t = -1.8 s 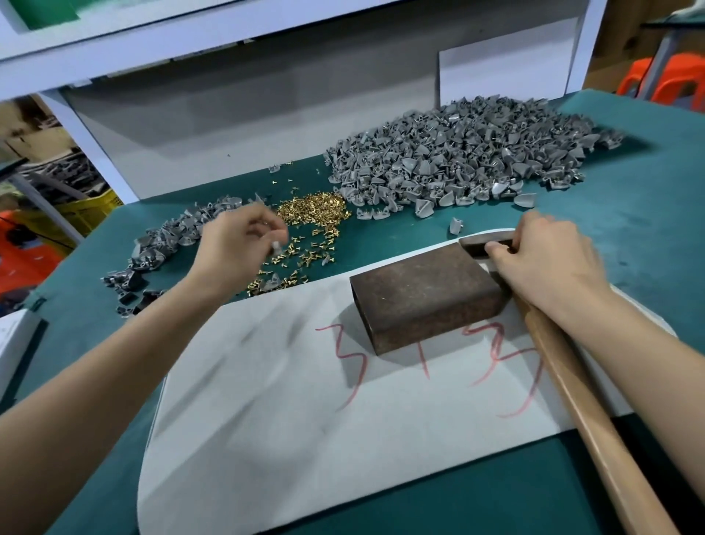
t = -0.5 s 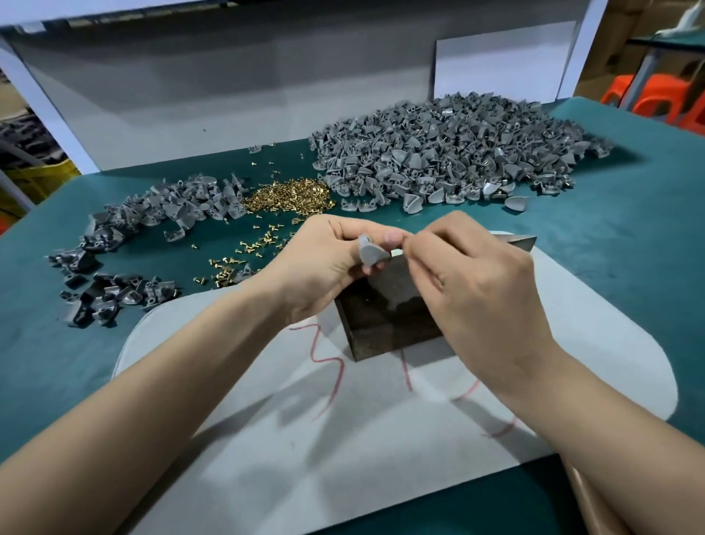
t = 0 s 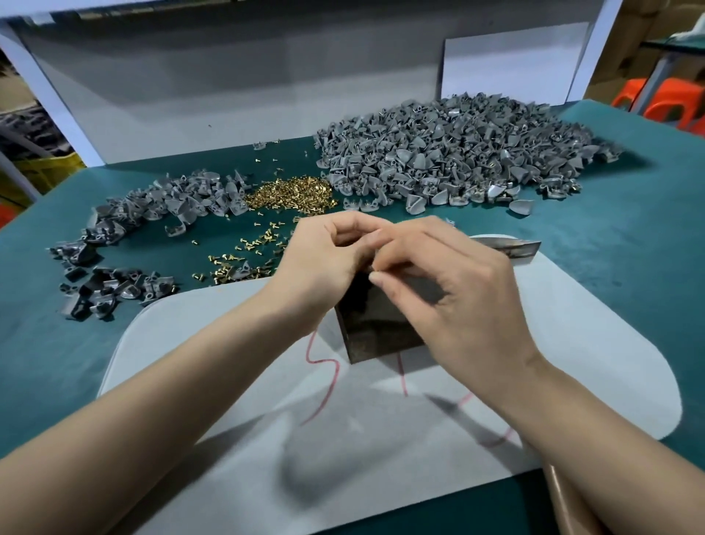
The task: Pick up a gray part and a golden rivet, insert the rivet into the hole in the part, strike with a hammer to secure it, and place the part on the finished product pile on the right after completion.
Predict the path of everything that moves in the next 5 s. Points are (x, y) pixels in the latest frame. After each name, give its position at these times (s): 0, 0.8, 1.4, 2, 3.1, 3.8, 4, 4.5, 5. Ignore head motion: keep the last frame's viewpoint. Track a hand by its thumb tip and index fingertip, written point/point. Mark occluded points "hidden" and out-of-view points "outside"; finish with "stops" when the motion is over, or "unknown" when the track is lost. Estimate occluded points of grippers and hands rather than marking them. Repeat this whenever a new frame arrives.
gray plastic part: (389, 257) (414, 263) (415, 273) (416, 271) (416, 254) stops
golden rivet: (415, 239) (432, 236) (414, 260) (415, 260) (423, 254) stops
left hand: (383, 244)/(396, 241) (405, 268)/(425, 236) (409, 264)/(413, 256) (408, 271)/(412, 260) (408, 263)/(421, 242) (406, 262)/(415, 247) stops
right hand: (376, 272)/(380, 269) (431, 232)/(437, 233) (411, 257)/(418, 255) (413, 261)/(417, 258) (417, 254)/(422, 259) (415, 253)/(424, 258) (416, 252)/(423, 259) (416, 259)/(419, 261) (426, 250)/(424, 254)

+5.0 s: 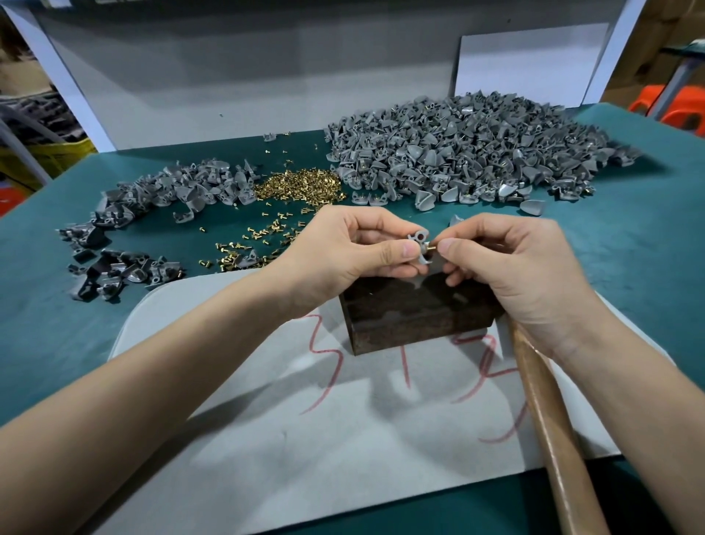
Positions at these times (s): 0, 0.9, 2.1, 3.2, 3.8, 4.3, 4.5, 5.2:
wooden-handled hammer: (544, 399) (544, 388) (587, 350) (554, 395) (526, 421) stops
gray plastic part: (421, 247) (427, 261) (407, 267) (409, 263) (408, 265) (407, 268) (407, 270) (399, 265)
golden rivet: (431, 247) (427, 257) (408, 262) (410, 257) (407, 256) (404, 256) (405, 258) (398, 255)
left hand: (414, 254)/(423, 238) (419, 260)/(424, 252) (399, 266)/(395, 268) (398, 261)/(396, 270) (397, 265)/(397, 267) (399, 264)/(398, 263) (399, 265)/(397, 266) (394, 270)/(396, 271)
right hand: (435, 244)/(433, 248) (494, 263)/(514, 266) (435, 221)/(464, 241) (501, 245)/(503, 276) (396, 263)/(393, 254) (405, 257)/(401, 259) (405, 258)/(402, 263) (398, 254)/(398, 266)

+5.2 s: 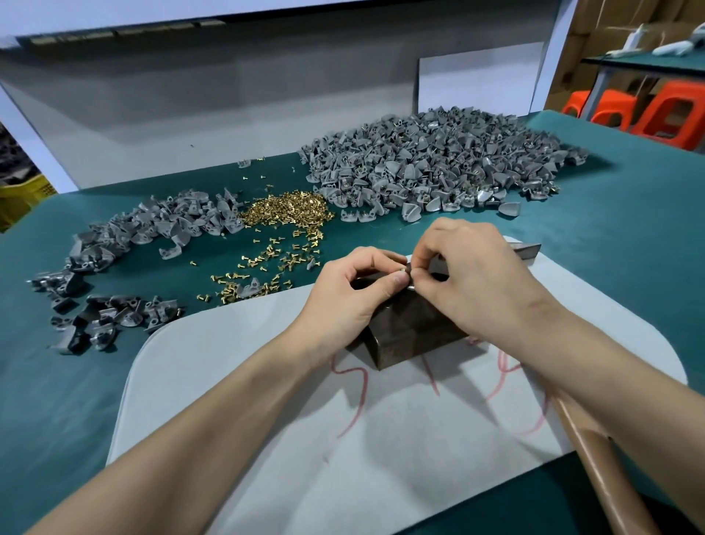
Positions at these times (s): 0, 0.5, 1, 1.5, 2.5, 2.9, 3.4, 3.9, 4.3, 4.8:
wooden-handled hammer: (573, 417) (573, 417) (558, 374) (625, 319) (615, 381) (614, 376) (620, 371) (640, 365) (645, 361) (626, 370)
gray plastic part: (409, 276) (418, 276) (418, 277) (420, 286) (419, 284) (419, 283) (419, 285) (419, 283) stops
golden rivet: (409, 267) (418, 268) (417, 269) (420, 279) stops
right hand: (407, 266)/(411, 278) (430, 256)/(420, 257) (492, 272)/(524, 291) (477, 239)/(503, 260) (443, 241)/(468, 260) (445, 236)/(465, 257) (443, 227)/(462, 247) (440, 205)/(465, 234) (447, 205)/(465, 231) (462, 227)/(479, 256)

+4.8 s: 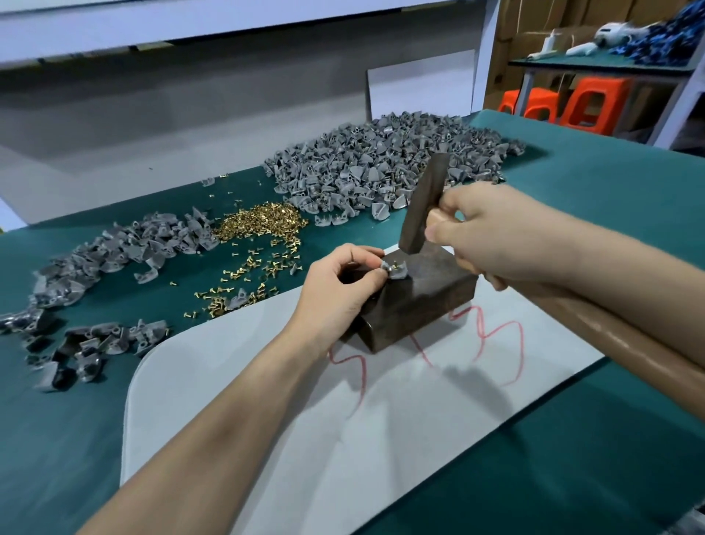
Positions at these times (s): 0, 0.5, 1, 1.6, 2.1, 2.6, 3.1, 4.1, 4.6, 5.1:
wooden-handled hammer: (573, 312) (549, 337) (534, 350) (534, 350) (534, 350) (534, 350) (534, 350) (534, 350) (578, 287) (597, 280)
gray plastic part: (395, 269) (387, 267) (383, 258) (393, 261) (393, 262) (393, 268) (393, 264) (392, 264) (392, 273) (395, 274)
left hand: (383, 274)/(382, 272) (373, 268)/(379, 262) (379, 262)/(386, 257) (390, 261)/(396, 259) (392, 263)/(395, 261) (389, 265)/(394, 264) (393, 276)/(393, 263) (387, 270)/(385, 270) (383, 282)/(390, 276) (382, 278)/(385, 275)
right hand: (429, 216)/(446, 240) (460, 238)/(471, 257) (381, 267)/(384, 259) (383, 272)/(390, 267) (377, 274)/(392, 272) (396, 267)/(393, 266) (399, 268)/(401, 270) (443, 230)/(457, 245) (465, 256)/(481, 268) (426, 234)/(445, 227)

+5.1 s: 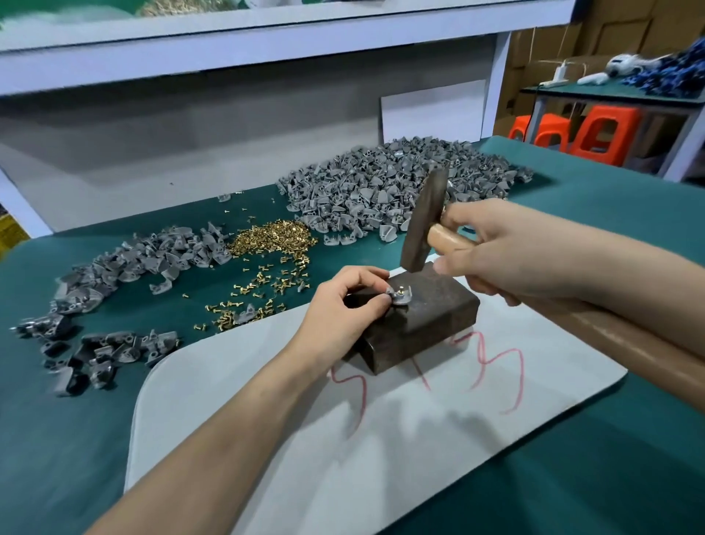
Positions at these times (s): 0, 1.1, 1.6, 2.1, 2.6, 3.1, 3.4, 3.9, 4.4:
wooden-handled hammer: (584, 320) (560, 366) (558, 361) (558, 333) (541, 321) (530, 330) (539, 334) (532, 348) (532, 349)
gray plastic part: (400, 296) (398, 298) (402, 293) (401, 292) (401, 292) (397, 295) (354, 186) hidden hidden
gray plastic part: hidden hidden hidden hidden hidden hidden hidden (169, 281) (206, 273)
left hand: (387, 300)/(390, 297) (389, 302)/(387, 303) (389, 297)/(388, 298) (387, 299)/(386, 299) (389, 298)/(388, 303) (384, 302)/(385, 307) (352, 181)/(342, 174) (170, 291)/(169, 277) (205, 272)/(201, 271)
right hand: (431, 260)/(449, 254) (409, 272)/(438, 287) (404, 243)/(432, 261) (420, 232)/(450, 258) (456, 226)/(451, 253) (455, 261)/(462, 288) (459, 262)/(470, 293) (455, 270)/(475, 281) (455, 270)/(475, 280)

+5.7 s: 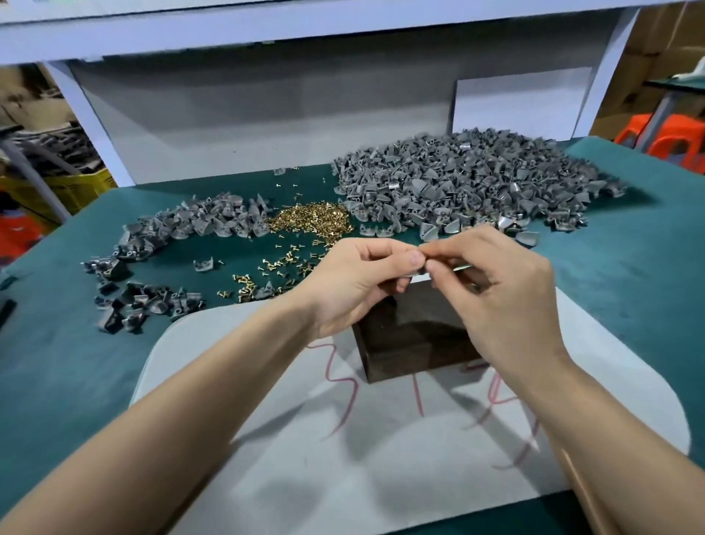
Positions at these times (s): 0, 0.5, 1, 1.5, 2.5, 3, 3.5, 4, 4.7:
golden rivet: hidden (443, 253) (441, 258) (435, 261) (434, 264) (436, 270) (438, 272) (437, 274) (439, 279)
left hand: (420, 265)/(431, 268) (416, 275)/(434, 256) (420, 272)/(437, 242) (421, 267)/(437, 246) (423, 281)/(431, 259) (427, 284)/(436, 263) (427, 280)/(440, 260) (428, 282)/(442, 260) (428, 288)/(443, 273)
right hand: (430, 258)/(423, 248) (441, 257)/(447, 258) (441, 257)/(449, 255) (437, 259)/(439, 260) (433, 261)/(437, 265) (432, 268)/(436, 271) (435, 271)/(436, 273) (438, 274)/(437, 277) (439, 283)/(438, 286)

